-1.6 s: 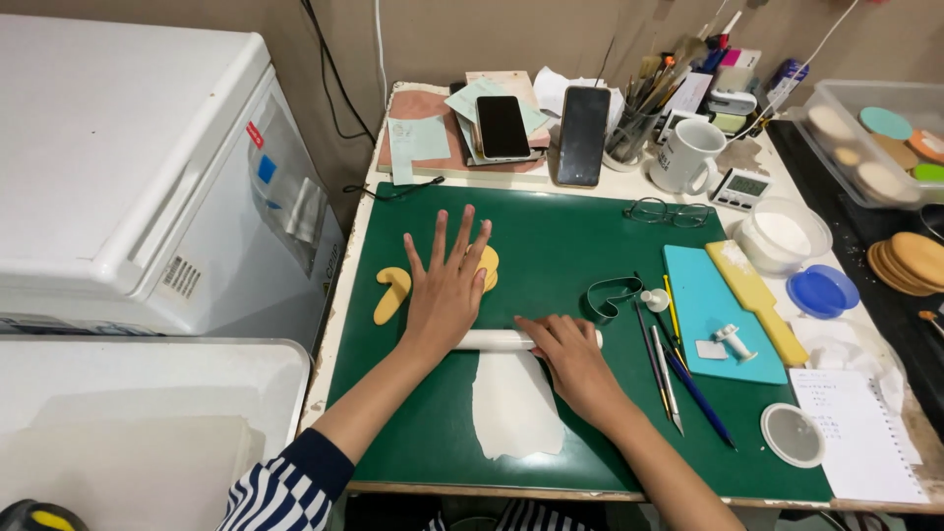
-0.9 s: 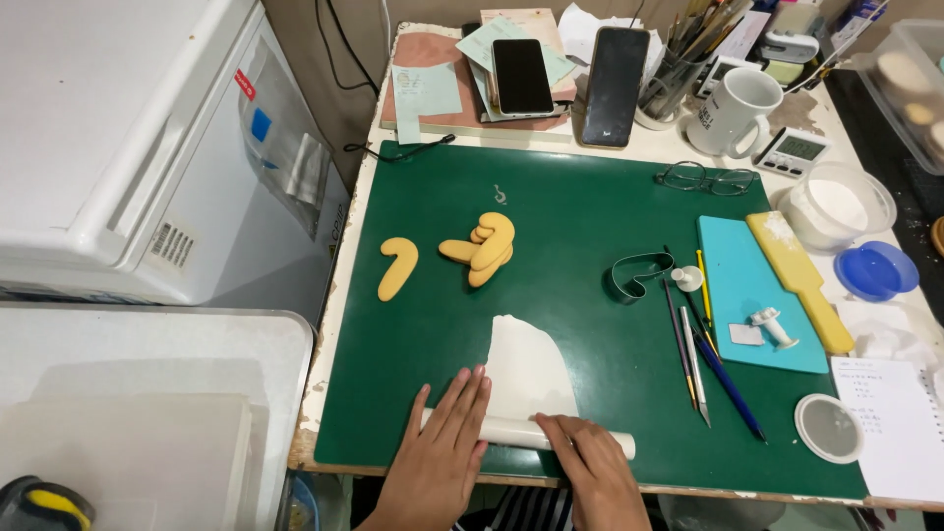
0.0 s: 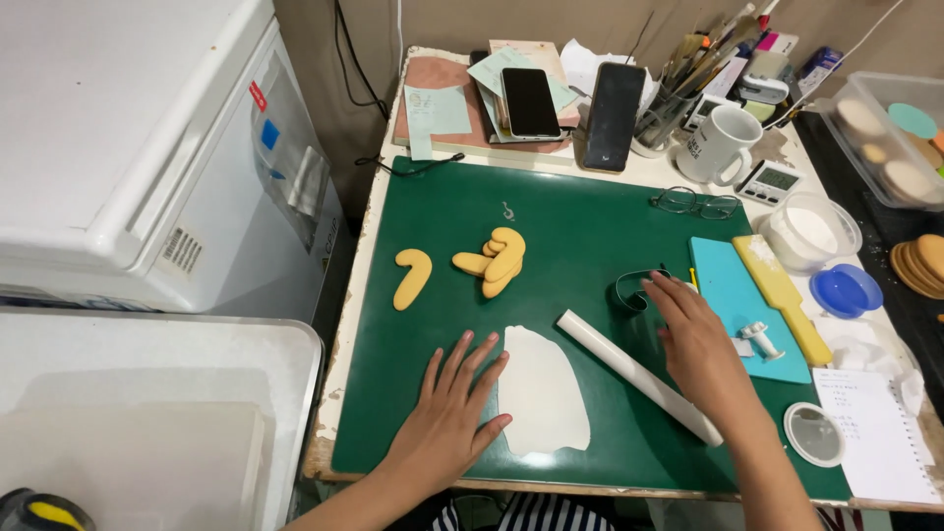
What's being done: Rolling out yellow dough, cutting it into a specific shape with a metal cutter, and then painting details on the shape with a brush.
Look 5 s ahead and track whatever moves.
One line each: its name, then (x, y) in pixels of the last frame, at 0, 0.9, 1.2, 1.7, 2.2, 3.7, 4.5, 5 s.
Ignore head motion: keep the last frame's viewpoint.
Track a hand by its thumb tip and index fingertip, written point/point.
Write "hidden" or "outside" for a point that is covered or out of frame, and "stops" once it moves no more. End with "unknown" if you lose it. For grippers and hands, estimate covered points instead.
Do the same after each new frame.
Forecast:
metal candy-cane cookie cutter: (636, 291) (547, 361) (548, 373) (527, 391) (506, 394) (530, 375) stops
left hand: (511, 415)/(509, 354) (523, 411)/(514, 353) (523, 401)/(527, 369) (501, 410)/(527, 415) (483, 405)/(478, 418) (524, 411)/(518, 324) (526, 419)/(520, 329) (520, 408)/(522, 331)
right hand: (667, 330)/(645, 285) (578, 383)/(560, 323) (563, 394)/(551, 326) (542, 436)/(528, 343) (493, 447)/(511, 343) (526, 419)/(519, 331) (529, 418)/(524, 334) (530, 418)/(528, 332)

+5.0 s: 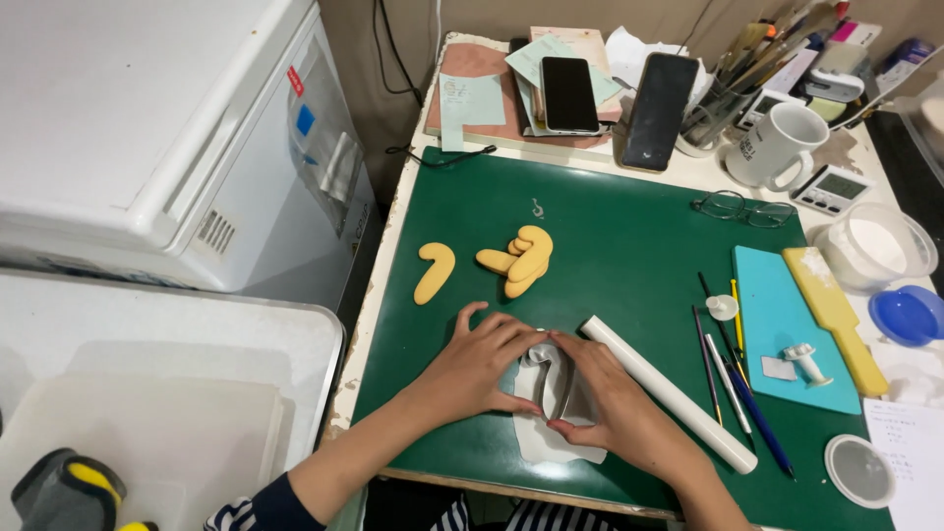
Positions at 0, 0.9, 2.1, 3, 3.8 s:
metal candy-cane cookie cutter: (553, 379) (549, 379) (552, 375) (562, 383) (603, 393)
left hand: (538, 414)/(546, 335) (549, 421)/(547, 337) (550, 413)/(550, 335) (556, 430)/(562, 335) (577, 341)/(625, 338)
right hand: (548, 427)/(552, 337) (545, 417)/(552, 336) (551, 412)/(555, 338) (555, 442)/(570, 349) (604, 422)/(617, 358)

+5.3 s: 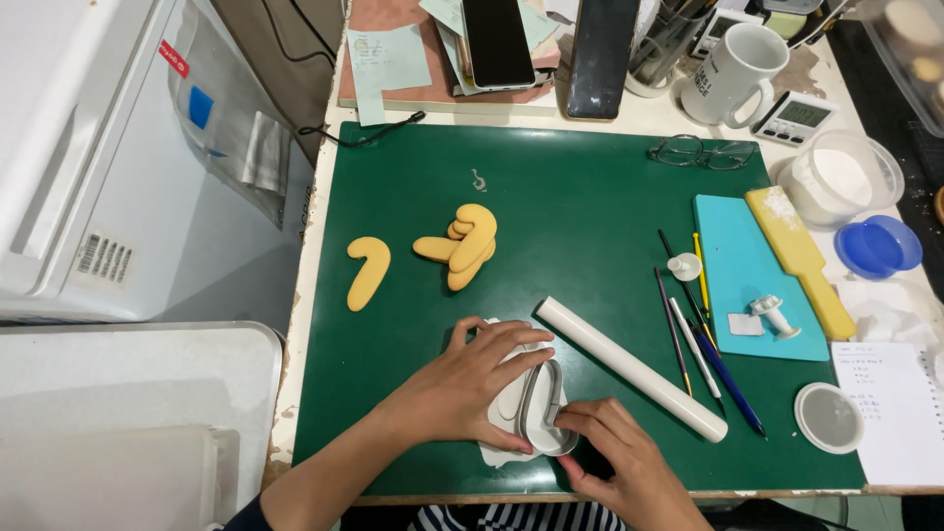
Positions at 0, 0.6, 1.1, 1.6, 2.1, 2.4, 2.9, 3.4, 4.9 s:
metal candy-cane cookie cutter: (546, 409) (547, 410) (547, 409) (547, 412) (548, 410) (546, 407) (542, 406) (544, 405) (660, 298)
left hand: (530, 455)/(550, 358) (530, 453)/(553, 354) (540, 450)/(553, 360) (542, 449)/(552, 354) (539, 446)/(553, 354) (537, 446)/(548, 355) (536, 449)/(549, 355) (537, 443)/(551, 351) (456, 339)/(479, 310)
right hand: (556, 458)/(551, 426) (565, 462)/(559, 400) (563, 458)/(560, 397) (570, 448)/(553, 370) (571, 446)/(555, 365) (547, 462)/(557, 390) (544, 452)/(554, 423) (544, 455)/(553, 424) (646, 332)/(665, 310)

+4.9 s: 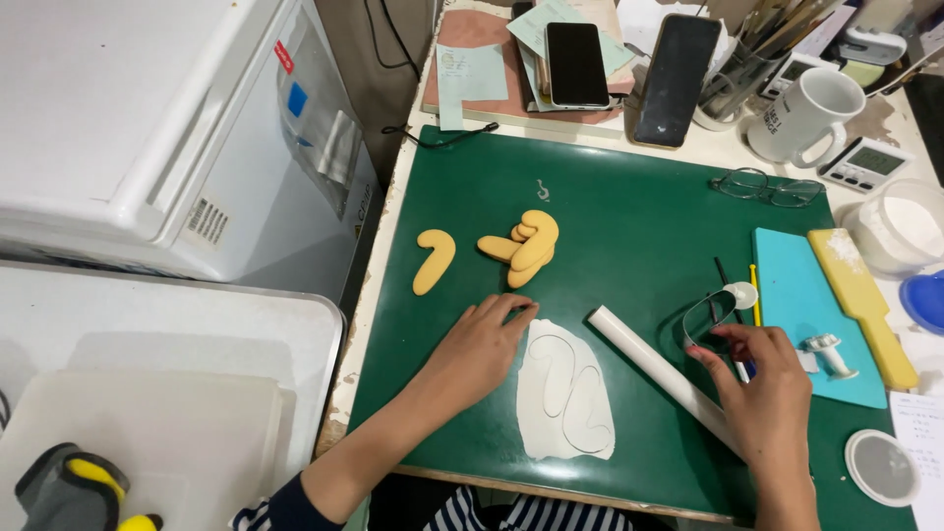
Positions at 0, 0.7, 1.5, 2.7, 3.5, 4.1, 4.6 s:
white fondant dough: (563, 392) (563, 397) (567, 409) (619, 407) (611, 405) (602, 403) (590, 427)
left hand: (508, 335)/(532, 310) (543, 325)/(541, 323) (535, 339)/(524, 327) (528, 376)/(526, 368) (526, 390)/(521, 392) (531, 379)/(519, 370) (503, 428)/(513, 418)
right hand: (695, 351)/(716, 333) (597, 361)/(590, 331) (578, 343)/(570, 351) (603, 335)/(600, 338) (604, 335)/(605, 342) (601, 333)/(602, 339) (624, 337)/(625, 350)

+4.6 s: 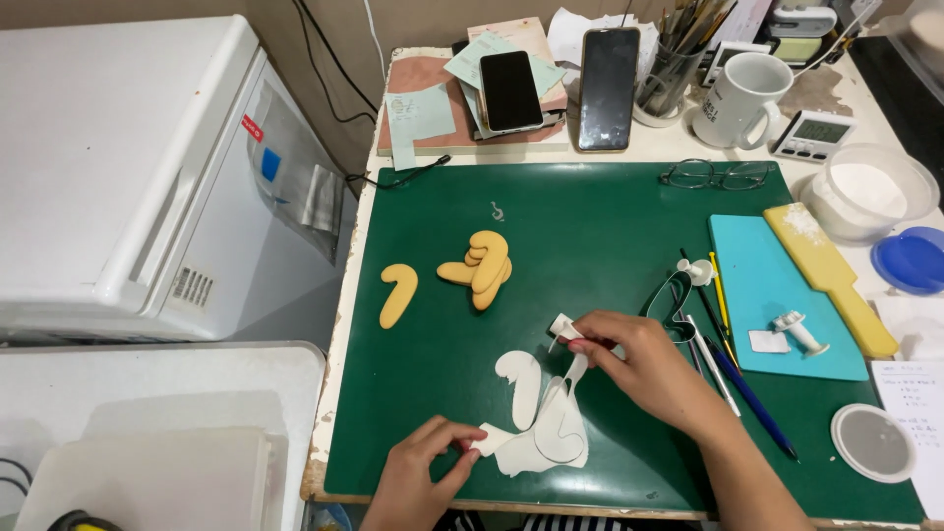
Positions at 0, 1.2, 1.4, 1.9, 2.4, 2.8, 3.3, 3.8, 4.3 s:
white fondant dough: (537, 438) (576, 446) (584, 445) (628, 481) (648, 449) (640, 452) (642, 453) (641, 453) (633, 454)
left hand: (476, 450)/(486, 438) (504, 483)/(509, 479) (497, 493)/(508, 482) (573, 493)/(572, 479) (552, 467)/(559, 447) (499, 391)/(502, 374) (514, 376)/(505, 374) (503, 384)/(497, 384) (606, 459)/(602, 452)
right hand: (571, 345)/(576, 358) (595, 433)/(592, 422) (607, 440)/(605, 427) (657, 498)/(649, 472) (671, 471)/(677, 455) (637, 441)/(625, 421) (670, 454)/(660, 433) (663, 459)/(648, 432) (647, 454)/(630, 440)

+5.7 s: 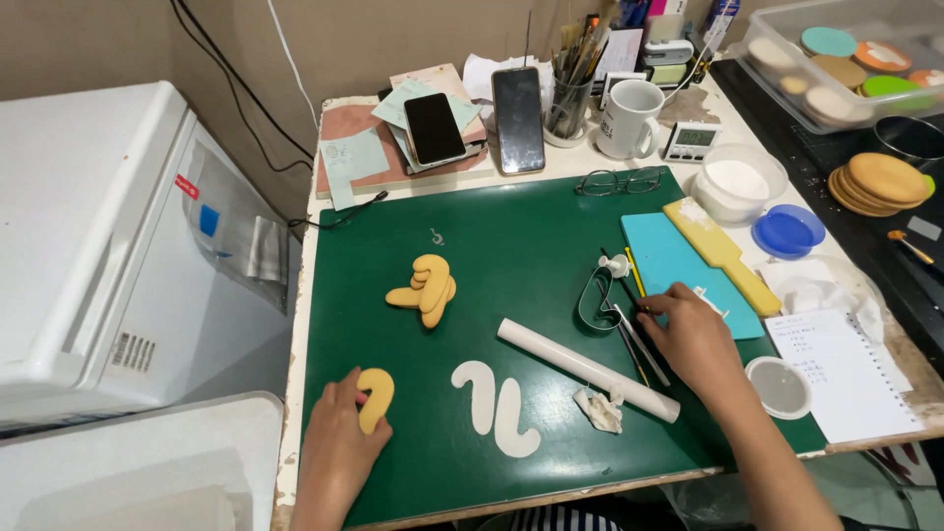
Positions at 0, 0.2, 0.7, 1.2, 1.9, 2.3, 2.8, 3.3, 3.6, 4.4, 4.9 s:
yellow candy-cane-shaped cookie: (376, 400) (378, 419) (381, 432) (397, 442) (467, 442) (473, 455) (474, 457) (479, 458) (480, 459) (481, 462) (450, 445)
thin black paintbrush: (628, 292) (622, 289) (768, 282) (850, 210) (612, 403) (544, 442) (549, 448) (560, 450) (556, 441) (586, 416) (873, 244)
left hand: (380, 418)/(356, 368) (381, 442)/(367, 389) (387, 425)/(383, 397) (379, 439)/(396, 404) (452, 427)/(459, 391) (460, 450)/(468, 403) (461, 455)/(470, 404) (466, 457)/(469, 405) (467, 456)/(472, 404) (468, 452)/(461, 428) (430, 430)/(424, 400)
right hand: (642, 318)/(642, 305) (636, 297)/(646, 308) (751, 267)/(780, 262) (835, 217)/(835, 216) (603, 394)/(598, 384) (535, 444)/(529, 429) (541, 453)/(535, 435) (550, 450)/(546, 437) (543, 441)/(539, 426) (575, 414)/(569, 403) (861, 244)/(860, 236)

